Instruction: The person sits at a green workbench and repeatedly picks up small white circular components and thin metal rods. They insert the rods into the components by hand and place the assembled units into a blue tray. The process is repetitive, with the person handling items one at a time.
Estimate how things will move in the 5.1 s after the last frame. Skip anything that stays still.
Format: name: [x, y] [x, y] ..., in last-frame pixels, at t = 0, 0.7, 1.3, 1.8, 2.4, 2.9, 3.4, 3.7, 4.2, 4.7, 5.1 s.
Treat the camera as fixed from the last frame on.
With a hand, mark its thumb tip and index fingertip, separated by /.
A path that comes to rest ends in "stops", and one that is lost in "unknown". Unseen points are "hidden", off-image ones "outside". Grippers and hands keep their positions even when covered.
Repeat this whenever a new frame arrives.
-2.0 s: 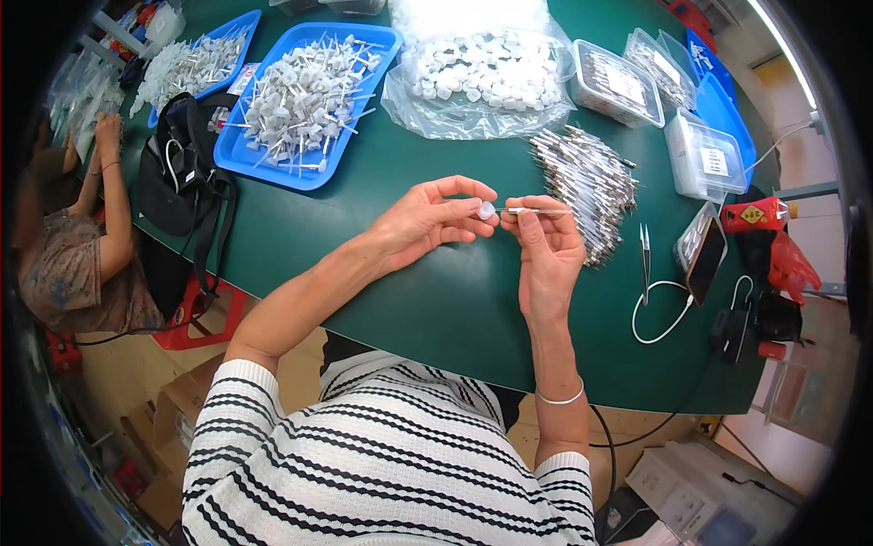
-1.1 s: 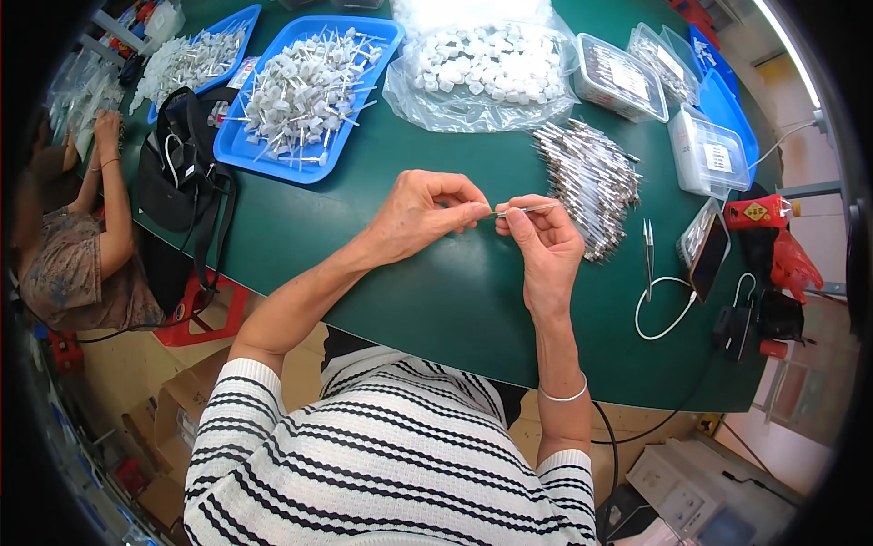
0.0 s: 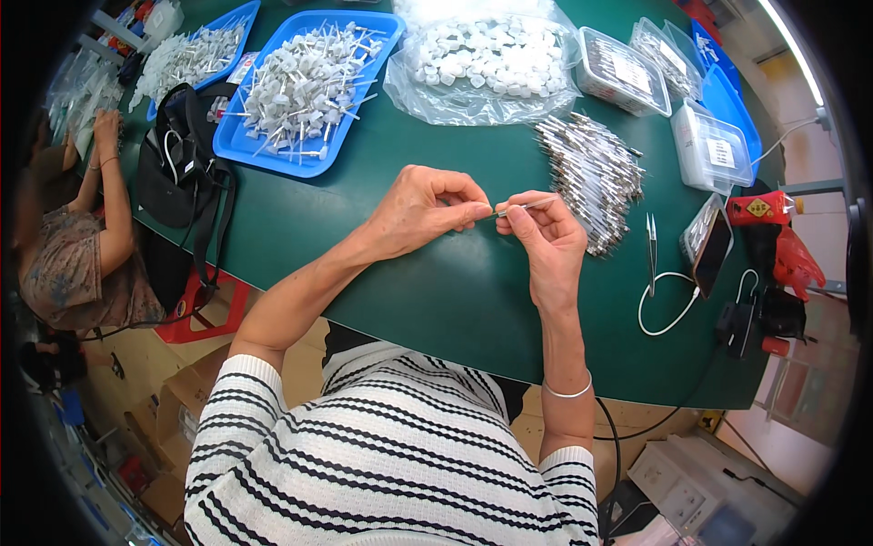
left hand: [483, 209]/[482, 212] [481, 215]/[479, 213] [474, 197]/[478, 202] [481, 203]/[493, 194] stops
right hand: [514, 209]/[513, 201] [512, 212]/[510, 203] [529, 205]/[522, 201] [536, 204]/[526, 200] [528, 208]/[530, 202] [516, 210]/[520, 203] [512, 212]/[516, 205] [512, 212]/[516, 205] [511, 213]/[517, 205] stops

